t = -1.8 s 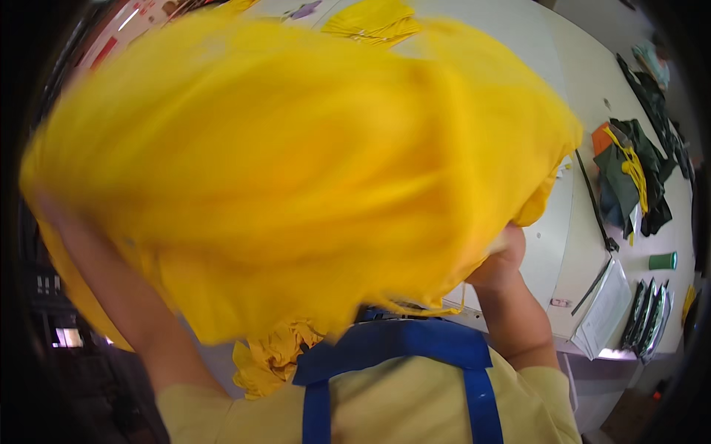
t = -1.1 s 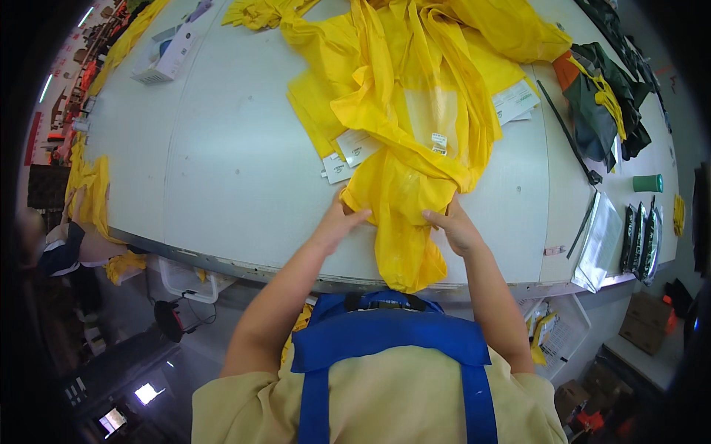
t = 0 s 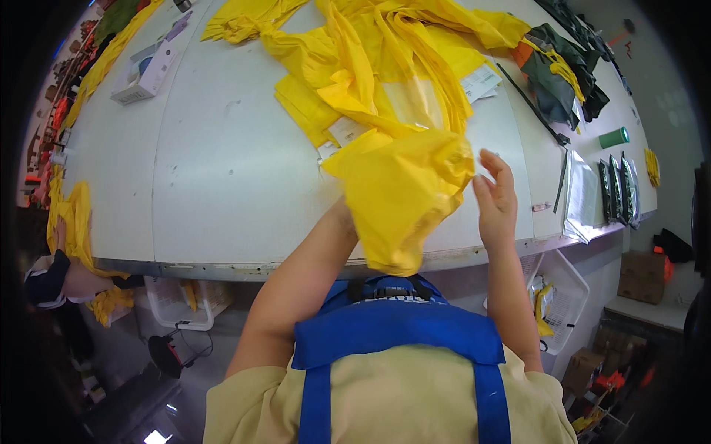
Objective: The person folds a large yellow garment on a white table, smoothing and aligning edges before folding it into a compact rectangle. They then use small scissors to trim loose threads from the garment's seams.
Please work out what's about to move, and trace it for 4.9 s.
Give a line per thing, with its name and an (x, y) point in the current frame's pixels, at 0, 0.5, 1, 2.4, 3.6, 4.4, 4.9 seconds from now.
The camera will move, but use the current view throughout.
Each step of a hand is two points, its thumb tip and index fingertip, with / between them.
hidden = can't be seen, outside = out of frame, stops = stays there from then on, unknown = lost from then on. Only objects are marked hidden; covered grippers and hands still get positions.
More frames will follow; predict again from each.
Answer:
yellow rain jacket: (394, 89) (393, 98) (397, 103) (388, 130) (389, 151) (386, 131) (390, 127)
left hand: (415, 192)/(426, 161) (395, 179)/(408, 157) (358, 258)/(354, 226) (405, 260)/(419, 233) (403, 213)/(401, 208) (395, 234)/(398, 218) (395, 236)/(406, 219)
right hand: (477, 174)/(487, 152) (414, 250)/(456, 215) (492, 243)/(489, 234) (478, 233)/(472, 221) (386, 301)/(386, 296) (387, 248)/(387, 234) (429, 150)/(432, 150)

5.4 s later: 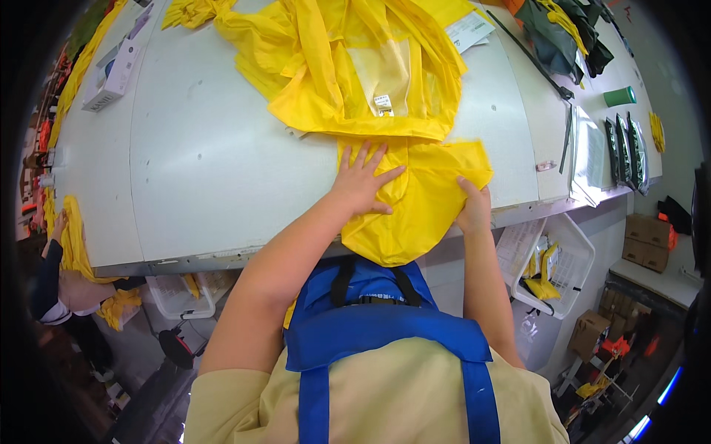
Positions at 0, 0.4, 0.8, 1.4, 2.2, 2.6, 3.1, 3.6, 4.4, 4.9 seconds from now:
yellow rain jacket: (367, 89) (361, 84) (361, 85) (354, 86) (352, 73) (355, 68) (353, 63) (355, 62) (353, 53) (351, 79)
left hand: (388, 211)/(403, 168) (366, 160)/(360, 122) (388, 197)/(397, 163) (356, 183)/(358, 161) (381, 186)/(378, 177) (378, 175)/(378, 167) (379, 165)/(377, 155) (380, 160)/(376, 152) (352, 143)/(363, 129) (337, 191)/(337, 187)
right hand: (458, 178)/(461, 164) (378, 209)/(382, 168) (441, 226)/(432, 197) (410, 187)/(419, 193) (395, 206)/(388, 192) (395, 169)/(403, 154) (398, 176)/(395, 157) (404, 162)/(405, 144) (418, 143)/(419, 132) (404, 198)/(396, 176)

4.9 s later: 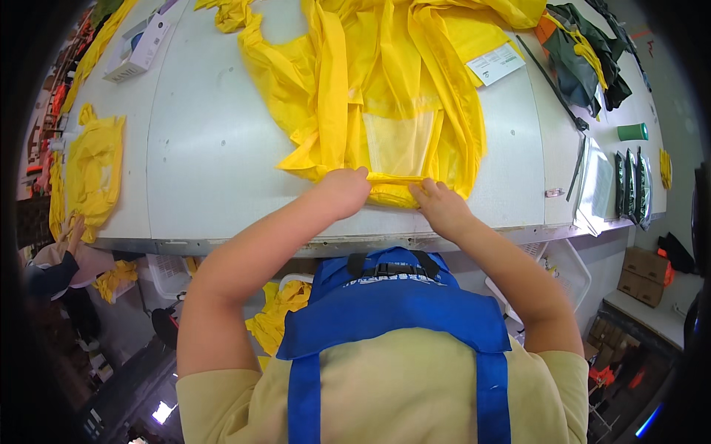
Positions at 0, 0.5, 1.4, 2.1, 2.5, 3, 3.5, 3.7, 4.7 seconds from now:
yellow rain jacket: (383, 89) (387, 100) (388, 102) (394, 103) (406, 109) (395, 108) (384, 121) (379, 118) (368, 118)
small thread snips: (554, 192) (554, 192) (554, 192) (554, 192) (554, 192) (549, 203) (454, 152) (376, 158) (357, 177)
left hand: (358, 194)/(358, 190) (424, 219)/(437, 197) (437, 210)/(440, 207) (439, 211)/(433, 209) (347, 188)/(343, 185) (301, 175)/(303, 184) (338, 210)/(329, 176) (350, 228)/(336, 183) (336, 193)/(334, 189)
right hand: (420, 208)/(415, 187) (448, 214)/(445, 200) (460, 207)/(458, 201) (449, 218)/(453, 213) (479, 218)/(484, 214) (551, 194)/(554, 194) (450, 162)/(447, 151) (386, 164)/(371, 161) (355, 191)/(359, 189)

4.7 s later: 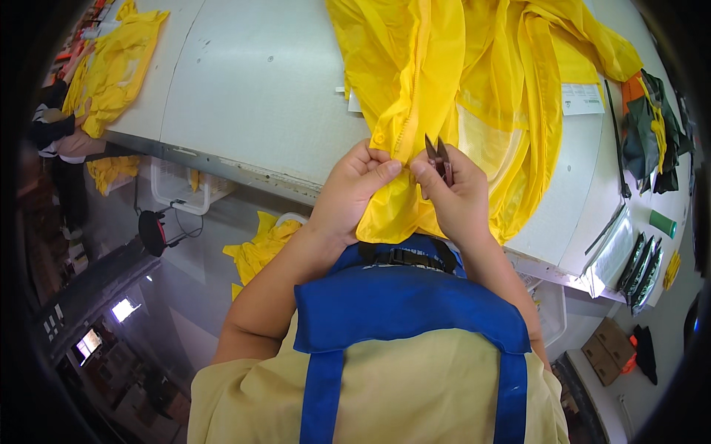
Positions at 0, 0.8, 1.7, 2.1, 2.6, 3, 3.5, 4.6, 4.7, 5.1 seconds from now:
small thread snips: (440, 160) (439, 176) (449, 177) (450, 172) (452, 181) (459, 181) (496, 178) (468, 184) (474, 183) (464, 179)
left hand: (394, 161)/(391, 154) (404, 161)/(398, 139) (415, 174)/(404, 137) (412, 180)/(418, 164) (409, 158)/(407, 156) (412, 157)/(409, 158) (382, 147)/(382, 149) (419, 181)/(427, 144) stops
right hand: (415, 167)/(418, 165) (428, 183)/(444, 165) (454, 173)/(446, 182) (446, 171)/(451, 171) (435, 184)/(450, 171) (431, 177)/(447, 167) (451, 181)/(467, 162) (455, 194)/(462, 166) (458, 193)/(465, 165) (459, 187)/(463, 170)

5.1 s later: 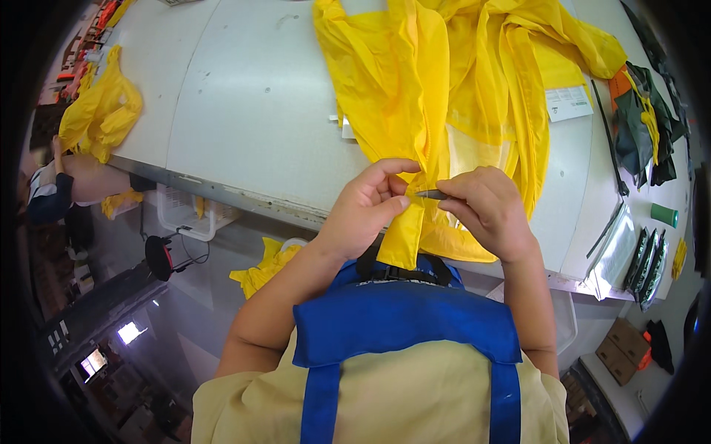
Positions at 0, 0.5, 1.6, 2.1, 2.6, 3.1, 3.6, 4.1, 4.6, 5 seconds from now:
yellow rain jacket: (450, 105) (451, 102) (477, 92) (469, 75) (475, 73) (482, 92) (486, 94) (478, 95) stops
small thread snips: (434, 194) (435, 198) hidden (498, 144) (483, 96) (479, 167) (440, 232) (436, 249) (442, 211) (397, 205)
left hand: (407, 201)/(416, 167) (407, 204)/(415, 168) (331, 64)/(292, 43) (312, 42)/(320, 24) (303, 119)/(315, 62) (349, 195)/(348, 159) (347, 213)/(349, 187) (347, 220)/(359, 181) (341, 219)/(360, 179) (349, 225)/(372, 184)
right hand: (445, 203)/(446, 186) (443, 208)/(445, 190) (575, 243)/(578, 238) (475, 132)/(467, 118) (477, 95)/(443, 78) (428, 188)/(434, 148) (391, 208)/(391, 187) (373, 235)/(386, 223) (402, 230)/(413, 187) (398, 221)/(398, 189)

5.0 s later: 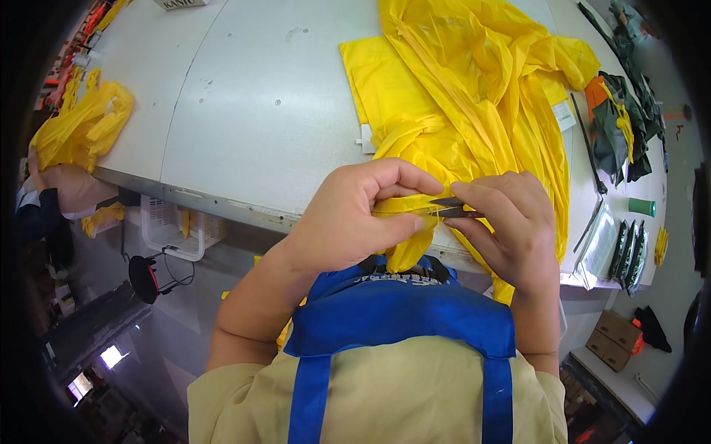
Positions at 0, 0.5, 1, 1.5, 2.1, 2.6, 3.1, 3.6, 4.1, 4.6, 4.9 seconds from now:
yellow rain jacket: (483, 117) (482, 118) (482, 119) (484, 120) (488, 130) (490, 121) (470, 127) (465, 143) (446, 164) stops
small thread snips: (455, 208) (442, 213) (446, 215) (471, 205) (401, 237) (390, 217) (410, 104) (441, 132) (474, 167) (506, 206) (508, 204)
left hand: (415, 227)/(432, 190) (413, 232)/(432, 195) (412, 233)/(431, 196) (411, 233)/(431, 196) (310, 132)/(294, 134) (163, 181)/(155, 176) (337, 144)/(326, 112) (309, 191)/(303, 192) (401, 140)/(403, 110) (394, 178)/(399, 178) (405, 189)/(406, 183)
right hand: (452, 221)/(460, 194) (444, 225)/(452, 202) (448, 227)/(456, 204) (438, 235)/(443, 189) (391, 219)/(418, 212) (378, 202)/(382, 193) (420, 114)/(428, 104) (552, 128)/(550, 130) (485, 141)/(487, 122) (496, 194)/(497, 190) (493, 197)/(498, 184)

